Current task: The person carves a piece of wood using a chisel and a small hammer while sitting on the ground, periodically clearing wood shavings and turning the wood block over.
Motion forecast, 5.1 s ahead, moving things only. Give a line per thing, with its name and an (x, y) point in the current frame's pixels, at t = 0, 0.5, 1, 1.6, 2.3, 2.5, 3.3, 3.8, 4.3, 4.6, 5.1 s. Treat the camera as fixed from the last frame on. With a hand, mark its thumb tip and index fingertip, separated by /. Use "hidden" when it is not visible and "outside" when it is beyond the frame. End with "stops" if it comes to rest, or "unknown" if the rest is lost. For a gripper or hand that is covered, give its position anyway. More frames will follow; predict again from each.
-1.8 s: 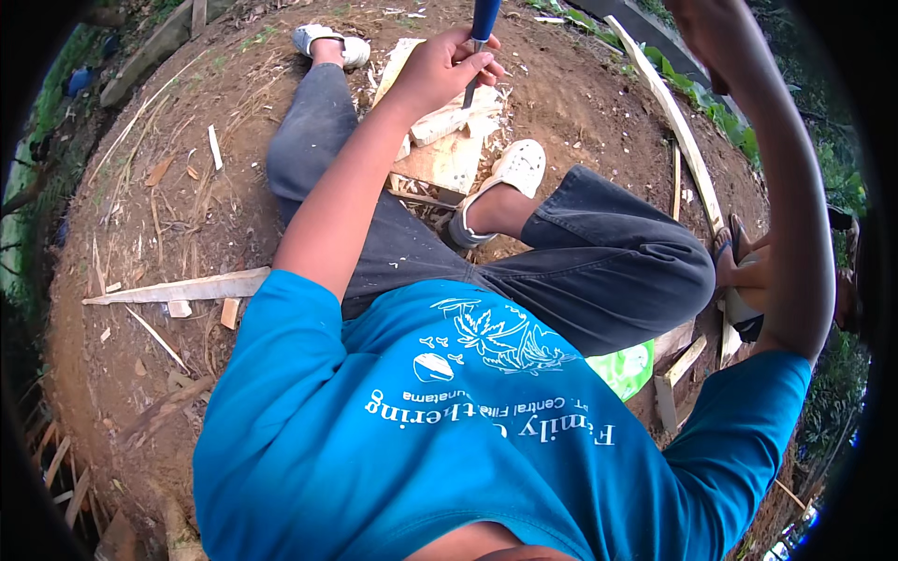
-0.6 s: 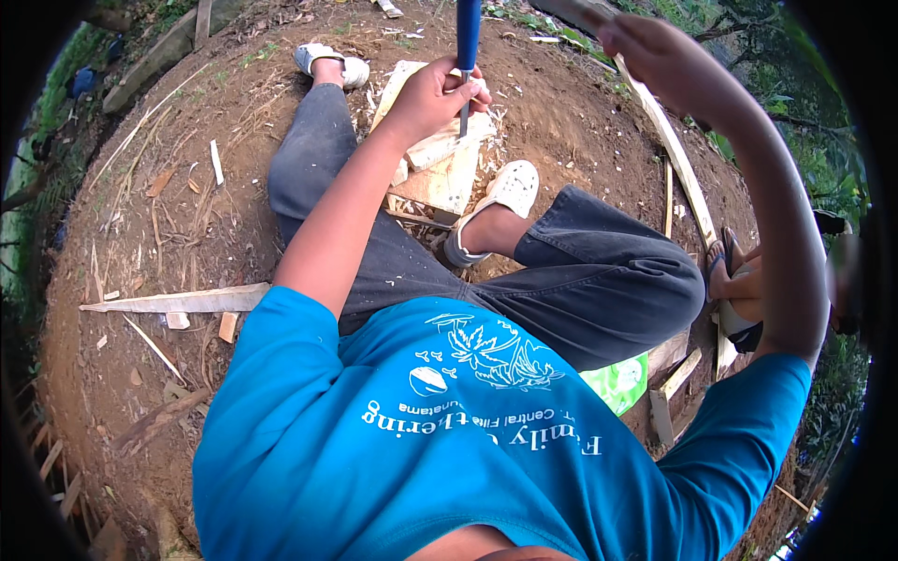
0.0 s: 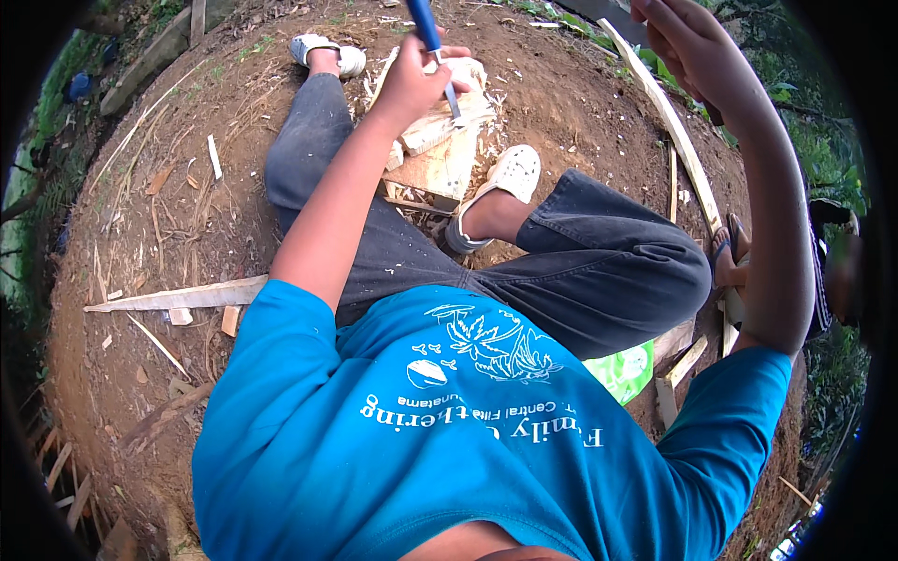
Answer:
blue-handled chisel: (435, 50) (432, 54) (419, 61) (363, 64) (389, 64) (372, 42) (427, 56) (431, 58) (435, 56) (438, 54) (413, 23)
small wooden-handled hammer: (640, 8) (639, 29) (615, 27) (549, 75) (501, 63) (509, 69) (504, 80) (491, 84) (475, 92) (452, 101) (525, 76)
small pale carved wood block: (442, 125) (442, 125) (442, 125) (442, 125) (439, 103) (438, 101) (437, 105) (430, 110) stops
left hand: (451, 63)/(441, 36) (447, 45)/(442, 35) (440, 68)/(434, 56) (365, 50)/(366, 52) (402, 58)/(400, 53) (382, 29)/(380, 29) (467, 80)/(414, 59) (463, 81)/(426, 46) (464, 83)/(422, 45) (471, 89)/(466, 57) outside
right hand: outside/(642, 34) (636, 23)/(643, 59) (618, 40)/(631, 78) (562, 105)/(560, 126) (466, 86)/(485, 97) (468, 89)/(488, 99) (462, 105)/(476, 107) (448, 110)/(469, 108) (436, 131)/(453, 130) (424, 146)/(440, 147) (482, 103)/(493, 114)

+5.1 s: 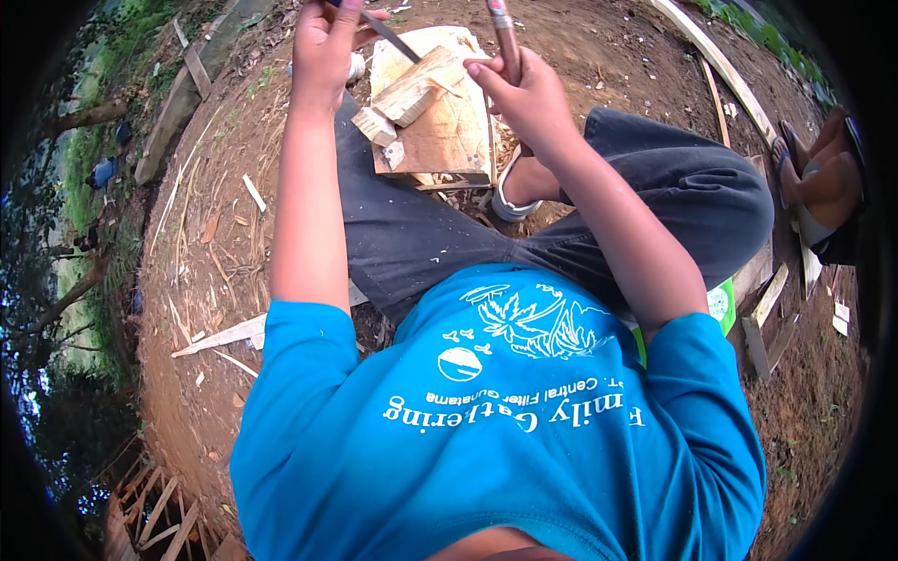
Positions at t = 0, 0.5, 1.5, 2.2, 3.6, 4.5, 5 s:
blue-handled chisel: (365, 18) (391, 20) (382, 29) (391, 30) (398, 28) (393, 41) (360, 67)
small wooden-handled hammer: (502, 25) (562, 29) hidden hidden hidden hidden outside
left hand: outside (392, 15)/(382, 2) (388, 28)/(382, 16) (393, 28)/(383, 11) (411, 28)/(407, 13) (410, 41)/(400, 29) (371, 53)/(351, 48)
right hand: (468, 69)/(488, 75) (529, 78)/(544, 83) outside outside outside outside outside/(541, 2)

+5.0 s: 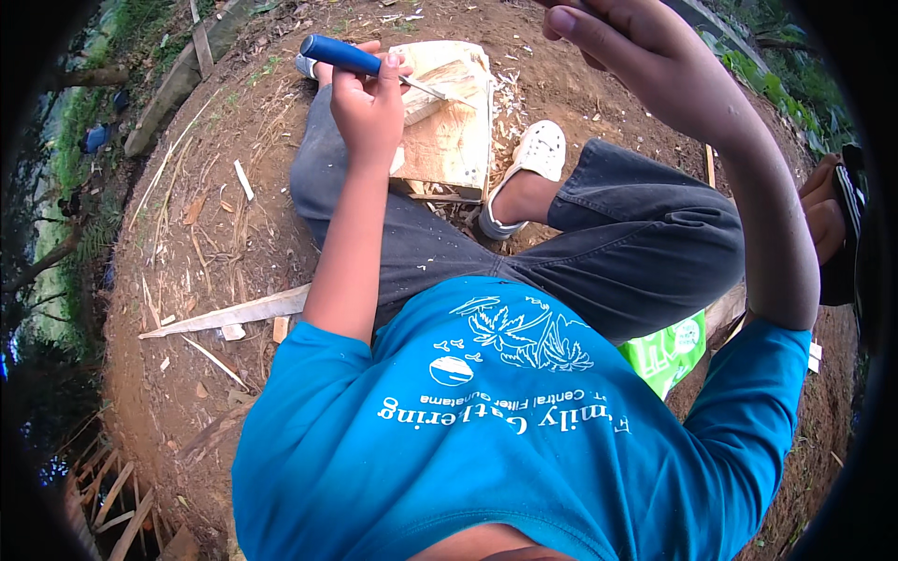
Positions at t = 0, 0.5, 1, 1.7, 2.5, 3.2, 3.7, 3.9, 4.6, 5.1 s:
blue-handled chisel: (382, 67) (404, 46) (416, 39) (419, 40) (420, 48) (429, 45) (426, 42) (437, 56) (413, 35) (416, 22)
small wooden-handled hammer: (558, 4) (567, 5) (570, 3) (550, 0) outside (581, 5) outside outside (583, 3) outside
left hand: (395, 56)/(376, 48) (423, 45)/(414, 28) (430, 41)/(428, 25) (436, 42)/(432, 29) (437, 51)/(434, 41) (448, 48)/(443, 41) (442, 47)/(439, 40) (451, 64)/(449, 57) (425, 43)/(422, 16) (440, 12)/(422, 11)
right hand: (544, 11)/(576, 40) (567, 14)/(598, 47) (568, 8)/(608, 45) outside/(576, 6) (560, 11)/(583, 21) (601, 46)/(590, 53) outside/(594, 14) outside/(597, 12) (599, 49)/(581, 50) outside

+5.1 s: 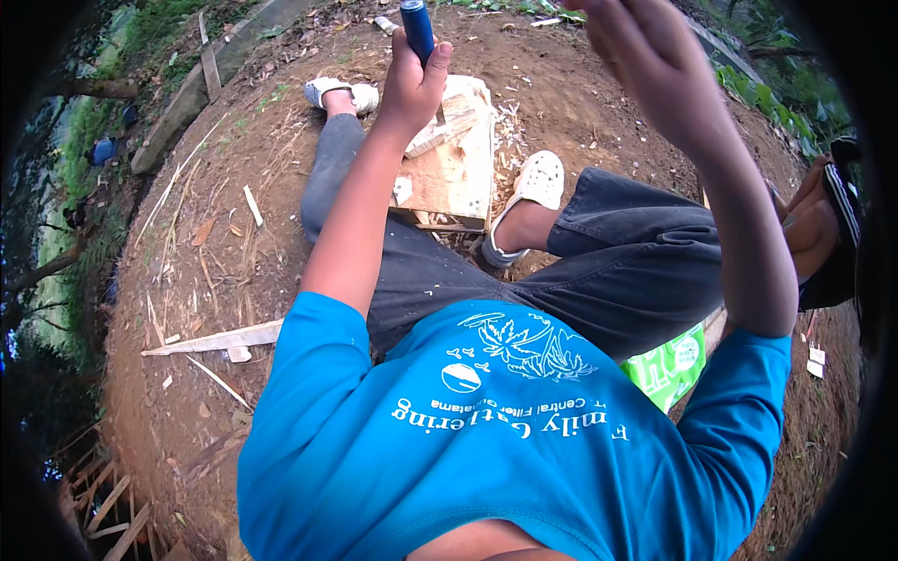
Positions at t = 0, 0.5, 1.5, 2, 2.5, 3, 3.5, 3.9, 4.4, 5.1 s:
blue-handled chisel: (425, 59) (423, 56) (442, 70) (388, 77) (402, 71) (410, 68) (413, 67) (415, 66) (411, 67) (386, 92)
small wooden-handled hammer: (574, 4) (554, 1) (512, 15) outside outside outside outside hidden hidden (512, 30)
left hand: (448, 50)/(430, 48) (445, 44)/(432, 44) (465, 60)/(450, 60) (404, 55)/(395, 53) (423, 57)/(410, 53) (427, 54)/(411, 45) (429, 49)/(416, 43) (440, 56)/(428, 54) (434, 52)/(424, 55) (396, 74)/(401, 82)
right hand: outside/(574, 21) outside/(568, 14) (537, 44)/(550, 44) (563, 1)/(584, 33) outside/(567, 5) outside/(507, 4) (502, 17)/(529, 26) outside/(542, 1) outside (541, 67)/(549, 91)

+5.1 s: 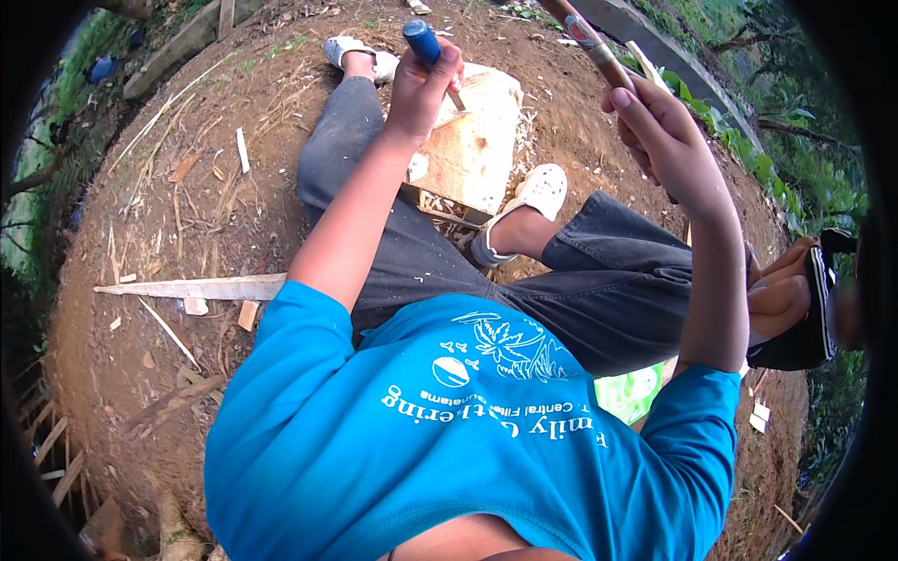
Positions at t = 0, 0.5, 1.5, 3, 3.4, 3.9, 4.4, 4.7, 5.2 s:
blue-handled chisel: (436, 65) (411, 54) (451, 55) (449, 47) (434, 64) (386, 77) (419, 55) (427, 47) (434, 48)
small wooden-handled hammer: (595, 49) (507, 52) (545, 35) hidden hidden (503, 53) (502, 55) (504, 45) hidden
left hand: (455, 50)/(453, 59) (398, 15)/(408, 40) (479, 35)/(466, 51) (475, 24)/(462, 35) (448, 33)/(443, 50) (377, 44)/(376, 69) (446, 31)/(431, 52) (454, 26)/(438, 42) (464, 21)/(443, 24)
right hand: (613, 92)/(606, 115) (481, 93)/(506, 84) (537, 64)/(535, 76) (588, 5)/(596, 24) outside/(585, 17) (474, 93)/(504, 87) (474, 93)/(502, 90) (479, 77)/(507, 81) outside

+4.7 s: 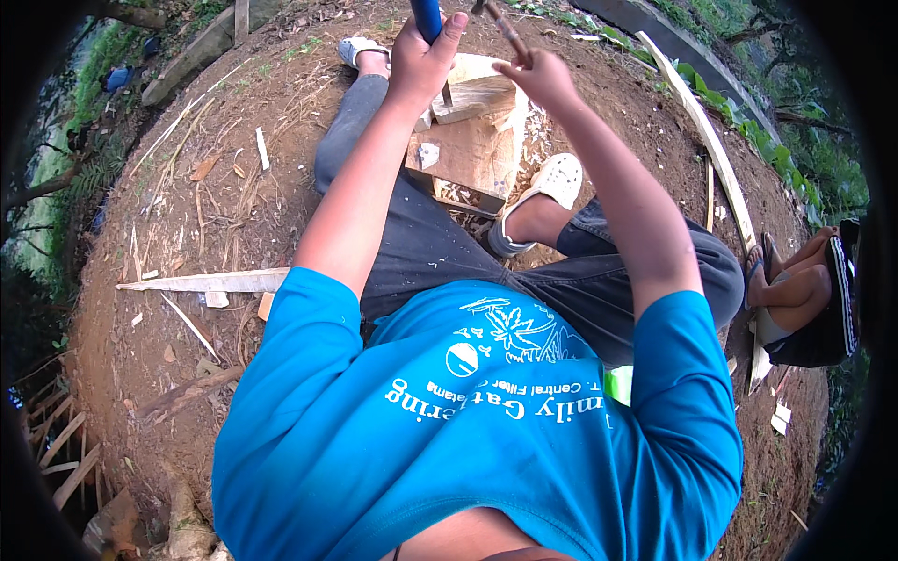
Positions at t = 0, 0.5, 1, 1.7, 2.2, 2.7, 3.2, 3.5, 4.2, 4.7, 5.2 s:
blue-handled chisel: (434, 39) (441, 40) (439, 39) (446, 36) (435, 43) (415, 43) (426, 37) (402, 47) (450, 45) (464, 42) (469, 41)
small wooden-handled hammer: (511, 36) hidden hidden outside outside outside (619, 22) (647, 39) (659, 93) hidden hidden
left hand: (458, 18)/(444, 34) (466, 12)/(448, 17) (464, 12)/(449, 22) (469, 13)/(456, 29) (454, 25)/(446, 39) (437, 18)/(428, 30) (446, 14)/(438, 34) (415, 16)/(409, 33) (475, 17)/(459, 33) (486, 22)/(469, 38) (493, 19)/(479, 27)
right hand: (488, 68)/(517, 72) outside outside outside outside/(585, 17) outside/(572, 24) outside (661, 75)/(642, 93) (657, 118)/(638, 117) (678, 56)/(658, 65) (634, 18)/(635, 39)

